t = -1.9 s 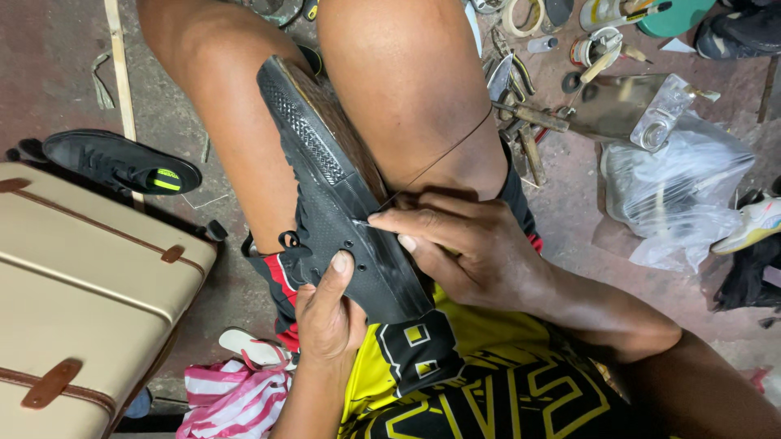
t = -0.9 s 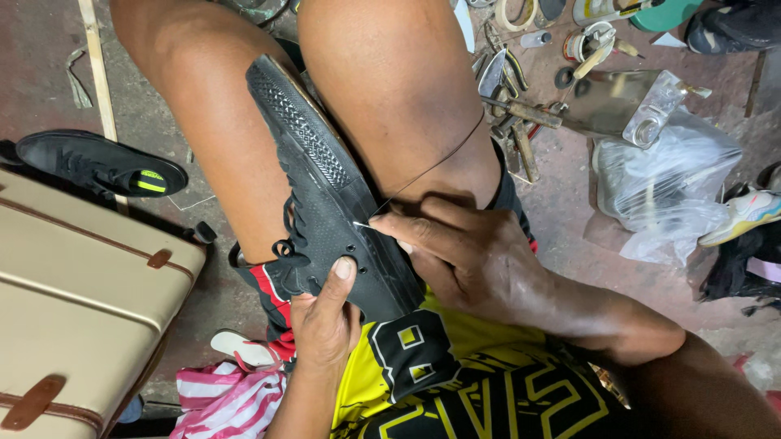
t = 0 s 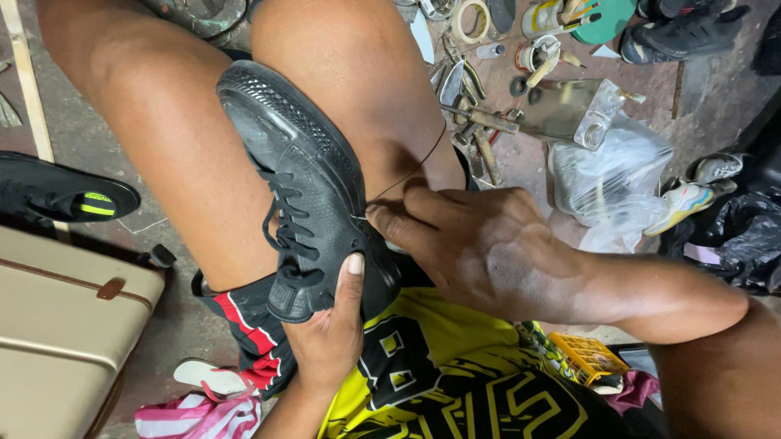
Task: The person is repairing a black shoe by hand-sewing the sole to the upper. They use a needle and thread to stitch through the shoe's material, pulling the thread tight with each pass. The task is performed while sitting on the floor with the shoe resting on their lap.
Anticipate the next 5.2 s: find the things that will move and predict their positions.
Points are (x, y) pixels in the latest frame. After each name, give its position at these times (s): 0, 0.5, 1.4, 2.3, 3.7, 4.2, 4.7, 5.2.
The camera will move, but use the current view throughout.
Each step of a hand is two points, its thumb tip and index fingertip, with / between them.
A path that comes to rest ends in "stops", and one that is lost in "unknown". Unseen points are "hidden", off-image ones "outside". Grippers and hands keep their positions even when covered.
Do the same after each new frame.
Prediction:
black lace-up sneaker: (310, 198) (308, 194) (308, 191) (326, 199) (343, 195) (315, 196) (300, 195) (300, 187)
wooden-handled stitching awl: (372, 221) (365, 215) hidden (396, 216) (441, 207) (403, 230) (390, 224) (367, 224)
left hand: (354, 260)/(344, 237) (353, 253)/(338, 232) (350, 249)/(335, 228) (298, 344)/(306, 341) (277, 398)/(286, 390) (337, 279)/(351, 288) (322, 282)/(320, 259) (329, 259)/(319, 238)
right hand: (432, 260)/(381, 213) (399, 229)/(382, 219) (395, 230)/(400, 221) (411, 237)/(412, 217) (435, 222)/(430, 204) (426, 238)/(411, 217) (423, 227)/(403, 214) (406, 242)/(392, 228)

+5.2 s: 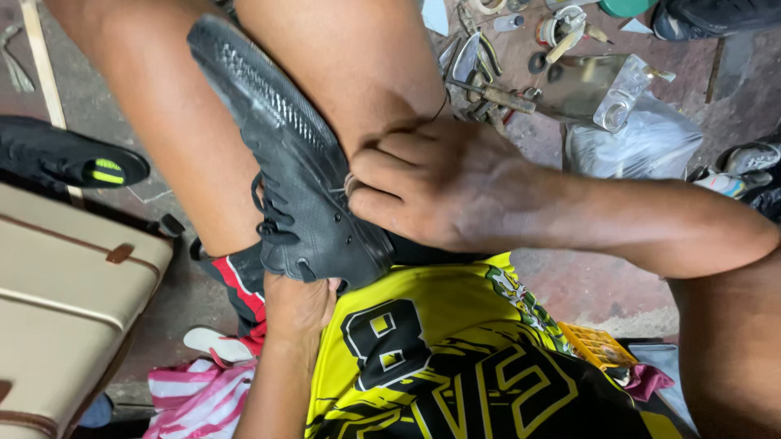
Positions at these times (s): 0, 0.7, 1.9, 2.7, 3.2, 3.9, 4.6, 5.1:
black lace-up sneaker: (297, 159) (308, 157) (310, 159) (304, 165) (295, 137) (287, 146) (281, 138) (305, 163)
wooden-handled stitching awl: (349, 189) hidden (405, 193) (470, 178) (458, 195) (460, 191) hidden hidden
black sewing thread: (441, 106) (441, 106) (420, 148) (393, 183) (404, 155) (384, 191) (387, 181) (396, 179)
left hand: (325, 232)/(315, 210) (329, 236)/(330, 214) (350, 187)/(254, 134) (338, 208)/(242, 157) (391, 196)/(379, 186) (332, 240)/(326, 182) (401, 247)/(305, 155) (396, 238)/(292, 131)
right hand: (389, 209)/(373, 193) (363, 206)/(386, 191) (423, 209)/(429, 194) (488, 195)/(463, 176) (486, 208)/(459, 194) (428, 236)/(439, 229) (656, 16)/(661, 25) (482, 191)/(461, 169)

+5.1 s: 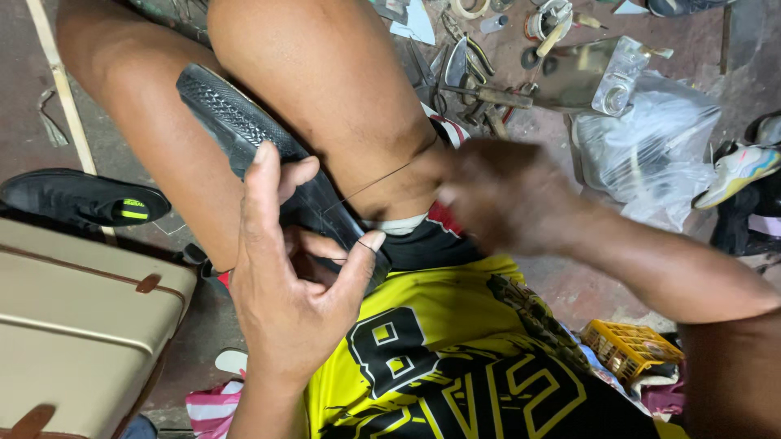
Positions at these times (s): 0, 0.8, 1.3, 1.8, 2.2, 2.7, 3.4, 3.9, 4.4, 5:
black lace-up sneaker: (275, 171) (291, 186) (295, 186) (295, 191) (280, 193) (279, 179) (270, 174) (273, 175) (274, 169) (291, 201)
wooden-handled stitching awl: hidden (356, 204) (366, 179) (361, 184) (337, 185) (346, 192) (335, 202) (370, 166) (352, 164) (332, 162)
black sewing thread: (376, 183) (409, 164) hidden hidden hidden hidden (399, 138) (376, 92) (359, 99) (376, 159)
left hand: (373, 234)/(256, 142) (317, 279)/(318, 278) (250, 322)/(243, 322) (274, 318)/(267, 360) (225, 360)/(231, 367) (314, 262)/(324, 264) (297, 252)/(285, 236) (308, 245)/(313, 230) (316, 256)/(320, 256) (346, 265)/(327, 232)
right hand: (464, 186)/(444, 168) (321, 261)/(312, 167) (335, 239)/(334, 150) (335, 241)/(334, 161) (319, 241)/(314, 162) (315, 248)/(302, 146) (338, 221)/(349, 200) (322, 192)/(349, 192) (217, 221)/(239, 211) (322, 163)/(332, 187)

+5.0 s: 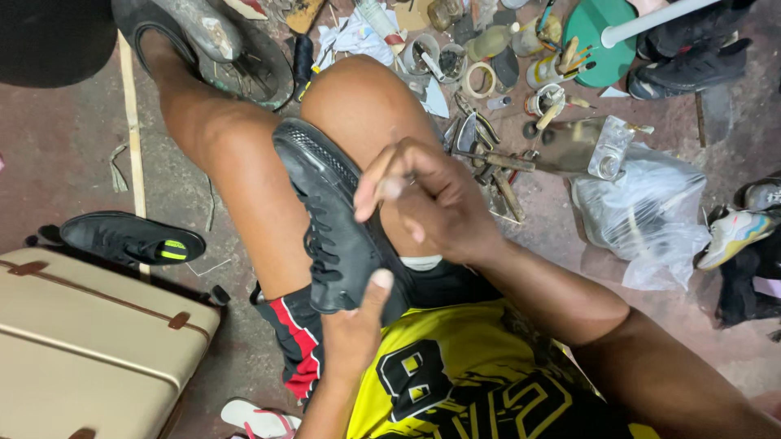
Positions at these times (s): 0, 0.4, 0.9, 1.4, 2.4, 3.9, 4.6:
black lace-up sneaker: (342, 222) (347, 246) (349, 241) (347, 234) (349, 230) (346, 200) (342, 199)
wooden-handled stitching awl: (395, 185) (520, 171) (456, 201) (394, 231) (379, 227) (385, 198) hidden
black sewing thread: (424, 187) (429, 214) (420, 200) (426, 176) (426, 176) hidden hidden
left hand: (385, 280)/(368, 251) (346, 290)/(343, 259) (344, 285)/(344, 260) (340, 280)/(347, 255) (356, 278)/(357, 257) (380, 244)/(373, 230) (374, 241)/(362, 225)
right hand: (389, 185)/(392, 204) (506, 172)/(500, 189) (481, 170)/(468, 168) (401, 236)/(379, 220) (408, 236)/(377, 213) (418, 214)/(392, 203) (406, 215)/(400, 210)

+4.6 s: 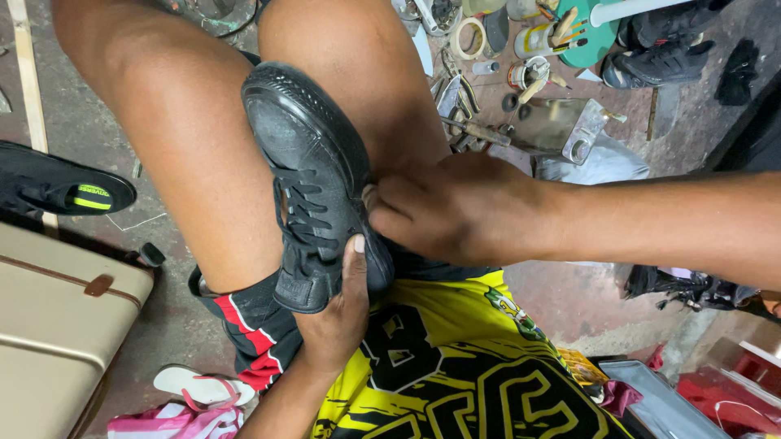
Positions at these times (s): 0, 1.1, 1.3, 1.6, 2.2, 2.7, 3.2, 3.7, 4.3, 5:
black lace-up sneaker: (317, 189) (319, 192) (330, 195) (368, 196) (377, 200) (326, 199) (313, 200) (319, 200) (316, 185) (323, 189)
wooden-handled stitching awl: hidden hidden (381, 217) (467, 207) (480, 205) (425, 224) (406, 215) (393, 215) (385, 204) (392, 203)
left hand: (356, 243)/(343, 223) (359, 244)/(349, 222) (363, 306)/(358, 277) (196, 363)/(210, 361) (319, 377)/(312, 370) (340, 280)/(352, 284) (331, 291)/(335, 257) (328, 274)/(324, 239) (342, 263)/(336, 242) (341, 276)/(348, 265)
right hand: (405, 218)/(398, 212) (393, 223)/(392, 209) (408, 230)/(407, 216) (463, 212)/(447, 204) (465, 208)/(460, 197) (447, 232)/(435, 216) (428, 228)/(420, 213) (422, 219)/(419, 205) (413, 215)/(409, 203) (413, 215)/(412, 188)

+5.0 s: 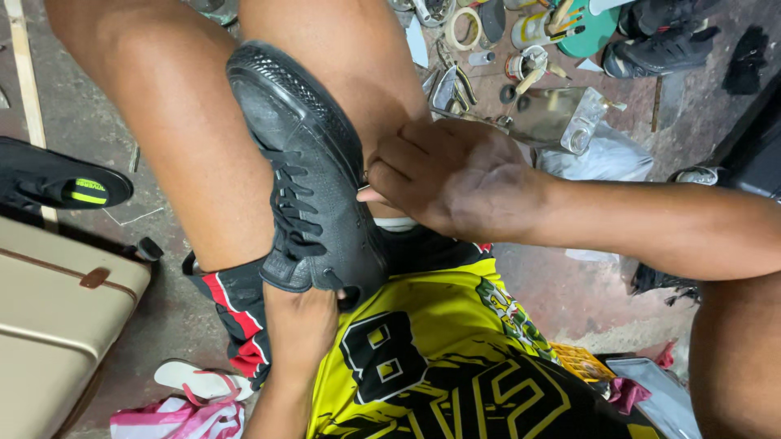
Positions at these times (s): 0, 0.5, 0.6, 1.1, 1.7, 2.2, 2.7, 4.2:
black lace-up sneaker: (311, 177) (313, 174) (324, 174) (328, 165) (319, 170) (319, 170) (319, 170) (329, 189)
wooden-handled stitching awl: (366, 187) (386, 189) (403, 196) (406, 191) (470, 196) (405, 254) (450, 196) hidden
black sewing thread: hidden (377, 178) (383, 180) (391, 176) (406, 178) (393, 181) (399, 166) (432, 185)
left hand: (328, 262)/(336, 253) (324, 215)/(227, 174) (359, 186)/(251, 132) (362, 176)/(269, 117) (346, 225)/(316, 199) (339, 207)/(331, 201) (317, 230)/(295, 166) (398, 250)/(314, 152)
right hand: (388, 198)/(385, 171) (434, 205)/(412, 180) (425, 205)/(409, 192) (447, 207)/(431, 190) (488, 208)/(476, 190) (439, 229)/(419, 220) (414, 221)/(425, 207) unknown

